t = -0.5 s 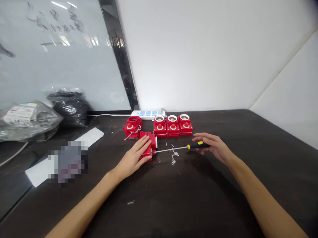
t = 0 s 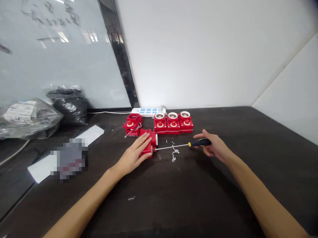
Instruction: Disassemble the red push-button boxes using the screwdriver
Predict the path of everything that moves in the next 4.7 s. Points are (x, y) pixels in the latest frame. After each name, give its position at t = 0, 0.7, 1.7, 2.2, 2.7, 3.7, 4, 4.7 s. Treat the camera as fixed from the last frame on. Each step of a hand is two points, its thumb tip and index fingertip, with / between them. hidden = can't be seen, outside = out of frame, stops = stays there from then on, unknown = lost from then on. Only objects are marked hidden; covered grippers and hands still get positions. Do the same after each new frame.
black and yellow screwdriver: (189, 144) (190, 145) (190, 145) (190, 143) (191, 144) (194, 143) (194, 143) (196, 138)
right hand: (201, 132)/(194, 136) (202, 136)/(195, 134) (199, 135)/(195, 134) (200, 140)/(196, 133) (200, 137)/(196, 134) (203, 136)/(199, 132) (203, 136)/(199, 132) (207, 134)/(204, 131)

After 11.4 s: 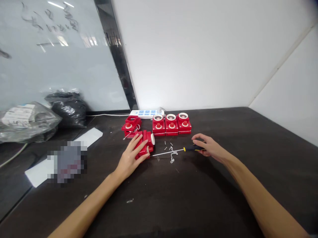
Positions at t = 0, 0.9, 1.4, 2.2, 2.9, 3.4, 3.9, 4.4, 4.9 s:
right hand: (193, 141)/(193, 142) (196, 143)/(191, 137) (192, 140)/(190, 138) (195, 142)/(191, 135) (194, 143)/(190, 137) (194, 144)/(191, 137) (194, 140)/(190, 140) (194, 142)/(190, 138) (194, 143)/(191, 137)

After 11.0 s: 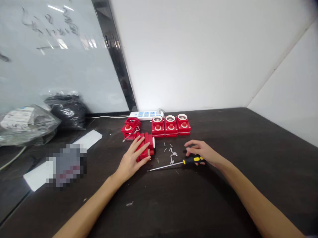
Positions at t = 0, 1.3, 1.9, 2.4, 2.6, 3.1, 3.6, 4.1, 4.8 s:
black and yellow screwdriver: (183, 162) (187, 155) (187, 155) (185, 155) (186, 153) (187, 154) (187, 155) (194, 149) (197, 144)
right hand: (186, 148)/(185, 147) (191, 149)/(190, 144) (190, 149)/(189, 144) (189, 149)/(189, 144) (191, 148)/(190, 143) (192, 148)/(191, 143) (191, 148)/(190, 143) (199, 143)/(197, 138) (203, 140)/(201, 134)

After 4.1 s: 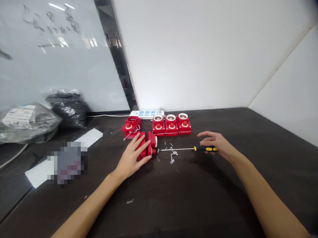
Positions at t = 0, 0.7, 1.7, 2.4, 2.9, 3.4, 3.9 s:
black and yellow screwdriver: (195, 149) (198, 143) (187, 143) stops
red push-button box: (148, 145) (150, 146) (150, 153) (148, 148) (151, 152) (153, 156) (157, 154)
left hand: (149, 156)/(150, 142) (159, 143)/(160, 144) (162, 133)/(158, 134) (145, 144)/(142, 134) (145, 147)/(147, 141) (151, 166)/(148, 136) (156, 155)/(150, 132)
right hand: (200, 143)/(198, 137) (204, 139)/(202, 133) (192, 145)/(192, 141) (157, 146)/(154, 135) (154, 146)/(152, 134) (150, 149)/(152, 140) (155, 147)/(153, 136)

